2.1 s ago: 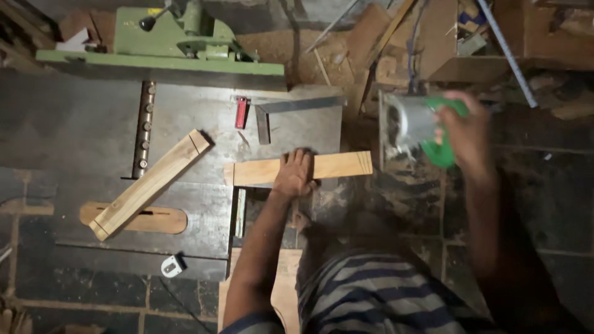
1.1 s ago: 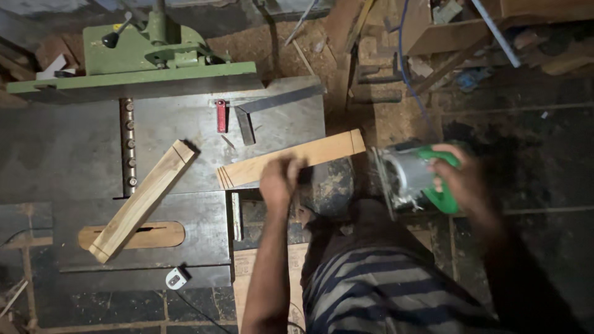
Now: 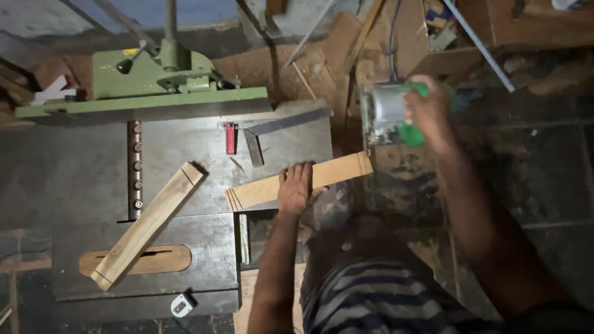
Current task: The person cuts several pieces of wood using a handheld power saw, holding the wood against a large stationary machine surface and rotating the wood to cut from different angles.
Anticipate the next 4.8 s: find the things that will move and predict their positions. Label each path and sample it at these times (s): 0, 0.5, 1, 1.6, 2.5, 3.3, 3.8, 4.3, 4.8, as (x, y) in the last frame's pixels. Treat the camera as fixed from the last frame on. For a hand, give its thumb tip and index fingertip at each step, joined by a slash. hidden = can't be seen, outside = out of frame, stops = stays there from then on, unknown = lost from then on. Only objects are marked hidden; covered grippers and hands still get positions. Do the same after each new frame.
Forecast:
green and silver handheld power saw: (399, 114) (453, 193) (438, 205) (401, 194) (394, 179) (409, 155) (402, 184) (384, 138) (434, 157)
left hand: (326, 190)/(308, 160) (315, 174)/(304, 161) (321, 186)/(305, 161) (329, 190)/(307, 163) (327, 187)/(305, 161) (326, 184)/(303, 158) (326, 183)/(303, 157) (324, 186)/(302, 160) (315, 192)/(304, 162)
right hand: (409, 93)/(410, 81) (471, 180)/(472, 162) (456, 194)/(452, 179) (409, 181)/(408, 167) (401, 162)/(401, 151) (423, 141)/(422, 124) (413, 169)/(413, 157) (395, 115)/(394, 105) (451, 142)/(451, 124)

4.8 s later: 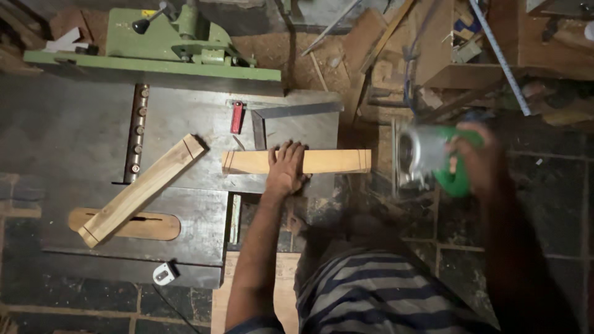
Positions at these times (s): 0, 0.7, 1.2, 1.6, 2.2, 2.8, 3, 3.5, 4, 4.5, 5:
green and silver handheld power saw: (432, 158) (394, 179) (387, 120) (404, 176) (395, 176) (423, 136) (428, 171) (429, 174) (434, 186) (439, 200) (410, 191)
smooth tan wooden piece: (296, 161) (292, 156) (291, 156) (290, 156) (288, 157) (287, 171) (289, 175) (168, 235) (164, 213) stops
pale grain-streaked wooden piece: (142, 190) (142, 190) (142, 190) (142, 190) (142, 190) (142, 190) (142, 190) (142, 190) (159, 200) (290, 168) (307, 165)
left hand: (308, 177)/(302, 144) (317, 173)/(300, 143) (316, 173)/(300, 143) (315, 172)/(299, 142) (313, 172)/(297, 141) (297, 182)/(295, 154) (296, 177)/(294, 156) (198, 228)/(170, 214) (168, 208)/(143, 192) (289, 186)/(275, 156) (324, 180)/(311, 147)
right hand: (452, 145)/(455, 127) (405, 165)/(406, 154) (404, 105)/(406, 92) (422, 160)/(422, 147) (410, 162)/(412, 149) (435, 111)/(436, 98) (405, 125)/(405, 114) (418, 140)/(417, 133) unknown

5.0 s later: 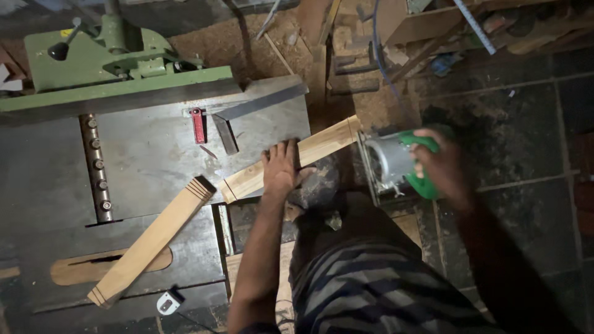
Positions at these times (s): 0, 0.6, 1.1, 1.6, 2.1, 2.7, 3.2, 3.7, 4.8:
green and silver handheld power saw: (401, 164) (383, 134) (384, 86) (396, 154) (385, 134) (423, 119) (443, 172) (442, 171) (390, 144)
pale grain-streaked wooden piece: (291, 159) (289, 159) (290, 162) (288, 161) (290, 164) (295, 160) (302, 143) (293, 174) (295, 172)
left hand: (312, 170)/(291, 139) (310, 167)/(290, 140) (308, 170)/(291, 142) (310, 169)/(290, 141) (310, 171)/(292, 144) (308, 172)/(294, 141) (307, 161)/(287, 135) (286, 181)/(286, 179) (321, 177)/(296, 155)
right hand: (417, 151)/(415, 136) (393, 115)/(393, 104) (400, 67)/(400, 52) (406, 140)/(405, 127) (398, 113)/(397, 101) (445, 101)/(446, 86) (463, 159)/(464, 144) (463, 154)/(461, 140) (398, 127)/(395, 115)

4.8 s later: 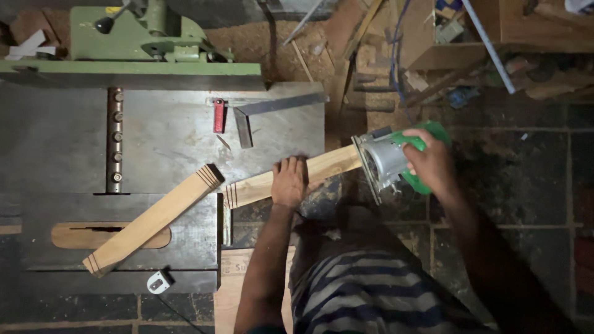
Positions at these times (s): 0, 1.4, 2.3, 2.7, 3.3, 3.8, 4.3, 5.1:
green and silver handheld power saw: (394, 161) (433, 198) (397, 165) (395, 160) (383, 138) (398, 118) (397, 165) (410, 116)
pale grain-streaked wooden piece: (297, 174) (286, 162) (293, 163) (292, 162) (288, 166) (289, 165) stops
left hand: (322, 183)/(301, 158) (310, 157)/(302, 140) (319, 170)/(300, 143) (319, 169)/(300, 143) (315, 172)/(297, 145) (312, 170)/(295, 145) (315, 171)/(298, 143) (312, 178)/(300, 147)
right hand: (405, 146)/(403, 134) (453, 184)/(449, 169) (407, 151)/(407, 138) (406, 144)/(405, 132) (390, 116)/(390, 105) (410, 102)/(408, 86) (409, 150)/(408, 137) (431, 100)/(431, 82)

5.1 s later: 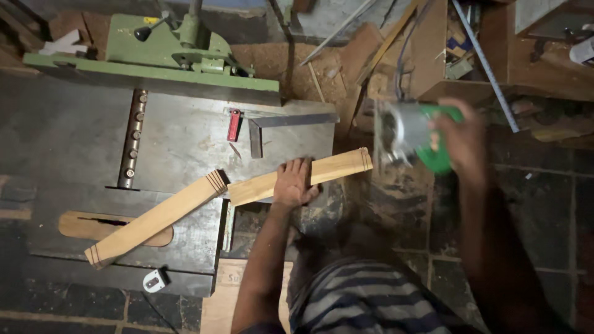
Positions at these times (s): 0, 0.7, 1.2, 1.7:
green and silver handheld power saw: (416, 135) (456, 209) (431, 198) (417, 196)
pale grain-streaked wooden piece: (300, 176) (308, 186) (308, 177) (310, 177)
left hand: (318, 189)/(308, 159) (294, 189)/(293, 188) (305, 185)/(301, 188) (338, 190)/(313, 161)
right hand: (436, 121)/(437, 105) (480, 190)/(479, 181) (451, 186)/(447, 170) (427, 189)/(424, 174)

